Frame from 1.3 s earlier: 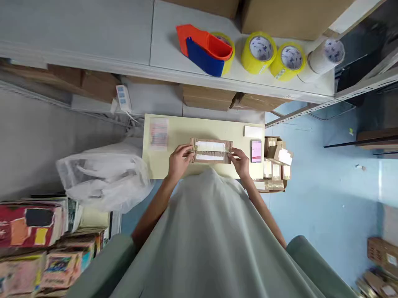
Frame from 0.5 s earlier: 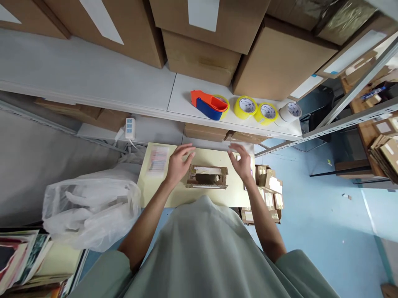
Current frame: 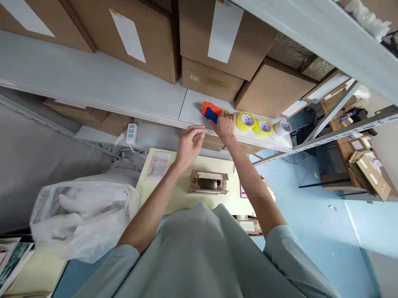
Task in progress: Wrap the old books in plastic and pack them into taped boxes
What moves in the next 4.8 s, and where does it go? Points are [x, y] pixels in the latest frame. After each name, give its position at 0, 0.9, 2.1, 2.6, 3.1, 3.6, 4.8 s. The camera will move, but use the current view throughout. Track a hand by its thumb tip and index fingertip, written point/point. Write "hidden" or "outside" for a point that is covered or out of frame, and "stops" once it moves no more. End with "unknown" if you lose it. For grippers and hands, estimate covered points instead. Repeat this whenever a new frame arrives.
orange and blue tape dispenser: [213, 113] [200, 167] [211, 184] [200, 176] [201, 178] [200, 179] [211, 182]
left hand: [203, 133]/[208, 133] [166, 164]/[173, 154] [177, 175]/[181, 179] [186, 174]/[186, 179] [193, 178]/[195, 180] [197, 192]/[192, 171] [196, 184]/[195, 172]
right hand: [211, 118]/[219, 115] [195, 178]/[204, 166] [204, 186]/[223, 189] [194, 179]/[212, 179] [194, 178]/[212, 180] [194, 180]/[212, 180] [205, 181]/[218, 180]

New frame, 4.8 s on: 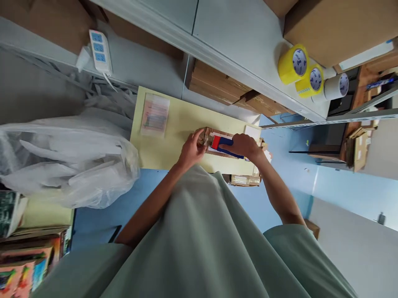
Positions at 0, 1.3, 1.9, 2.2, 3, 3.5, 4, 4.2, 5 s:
small cardboard box with white labels: [213, 141] [206, 146] [206, 146] [207, 146] [218, 151] [218, 151] [214, 147] [215, 148] [212, 144]
orange and blue tape dispenser: [225, 147] [245, 152] [241, 152] [243, 155] [267, 39] [253, 47] stops
left hand: [205, 146]/[204, 131] [188, 141]/[187, 144] [189, 141]/[188, 144] [188, 142]/[186, 141] [261, 67]/[267, 66] [197, 121]/[198, 117] [197, 143]/[191, 143] [196, 143]/[194, 146] [189, 158]/[191, 157]
right hand: [218, 146]/[232, 145] [244, 154]/[247, 151] [235, 154]/[235, 155] [239, 157]/[243, 157] [260, 53]/[266, 39] [252, 103]/[257, 89] [229, 144]/[229, 149] [231, 146]/[227, 152] [227, 161]/[224, 162]

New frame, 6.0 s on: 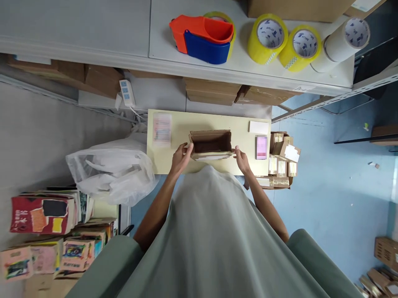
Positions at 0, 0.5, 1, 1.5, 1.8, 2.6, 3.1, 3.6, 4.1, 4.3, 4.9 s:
small cardboard box with white labels: [211, 145] [211, 149] [211, 147] [213, 144] [214, 145] [220, 144] stops
plastic-wrapped book: [162, 130] [162, 130] [162, 130] [162, 130] [162, 130] [163, 129] [169, 129] [207, 143] [217, 137] [216, 139] [214, 145]
left hand: [192, 144]/[190, 144] [193, 148]/[192, 148] [189, 146]/[186, 155] [190, 140]/[187, 147] [185, 137]/[187, 142] [168, 132]/[157, 129] [169, 138]/[162, 135] [208, 153]/[198, 146] [215, 139]/[216, 115] [213, 137]/[219, 132] [201, 140]/[207, 136]
right hand: [237, 145]/[228, 151] [230, 145]/[230, 146] [236, 143]/[235, 149] [239, 143]/[238, 150] [239, 143]/[240, 144] [240, 162]/[243, 162] [209, 146]/[211, 144] [219, 148]/[217, 145] [231, 138]/[225, 135] [228, 137]/[220, 132] [230, 142]/[227, 140]

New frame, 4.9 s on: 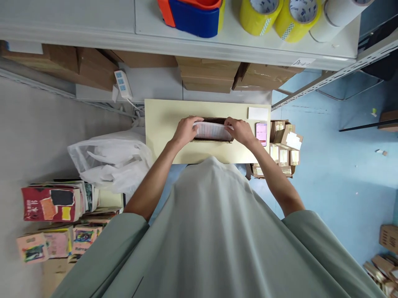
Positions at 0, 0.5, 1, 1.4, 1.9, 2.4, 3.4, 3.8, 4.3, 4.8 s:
small cardboard box with white labels: [212, 131] [209, 127] [209, 128] [209, 128] [210, 128] [209, 129] [210, 131] [207, 134] [207, 135] [206, 137]
left hand: [197, 126]/[204, 121] [187, 125]/[189, 119] [194, 134]/[196, 125] [193, 133]/[194, 126] [199, 143]/[195, 125] [198, 134]/[193, 120] [196, 133]/[195, 124] [194, 135]/[192, 129] [192, 134]/[191, 132] [192, 138]/[191, 135]
right hand: [227, 127]/[224, 125] [233, 125]/[227, 122] [228, 134]/[227, 126] [228, 133]/[228, 127] [228, 132]/[228, 125] [228, 127]/[228, 125] [226, 129]/[226, 124] [222, 134]/[224, 132] [223, 136]/[223, 136] [222, 138]/[223, 137]

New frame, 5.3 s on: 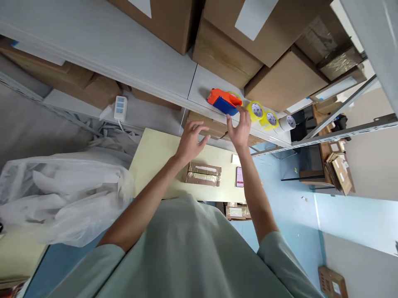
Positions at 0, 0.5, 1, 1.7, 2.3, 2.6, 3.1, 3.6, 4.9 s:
orange and blue tape dispenser: [225, 102] [220, 111] [207, 156] [201, 169] [206, 173] [198, 171] [197, 171] [197, 174] [214, 177]
left hand: [207, 137]/[207, 132] [182, 131]/[185, 125] [170, 153]/[176, 140] [177, 160]/[180, 166] [179, 169]/[180, 173] [187, 169]/[186, 174] [186, 175]/[187, 174] [197, 179]/[200, 163] [194, 174]/[190, 167]
right hand: [227, 116]/[233, 108] [212, 118]/[225, 111] [202, 167]/[209, 150] [195, 179]/[205, 166] [201, 174]/[217, 175] [192, 172]/[210, 174] [190, 172]/[209, 173] [191, 175]/[208, 174] [211, 177]/[217, 176]

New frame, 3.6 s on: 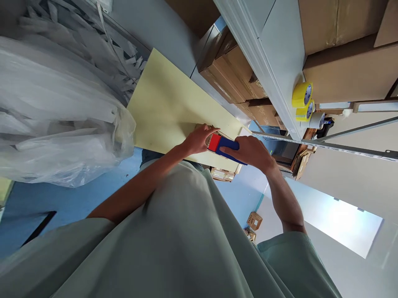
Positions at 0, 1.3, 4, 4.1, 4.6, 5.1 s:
orange and blue tape dispenser: [225, 147] [227, 150] [223, 160] [219, 163] [219, 168] [218, 159]
left hand: [211, 147]/[219, 131] [208, 141]/[203, 130] [184, 146]/[185, 146] [185, 145]/[186, 144] [198, 146]/[196, 133] [224, 146]/[222, 137]
right hand: [220, 148]/[235, 151] [225, 149]/[227, 148] [221, 160]/[216, 161] [217, 164]/[217, 164] [214, 172]/[218, 168] [214, 164]/[216, 157]

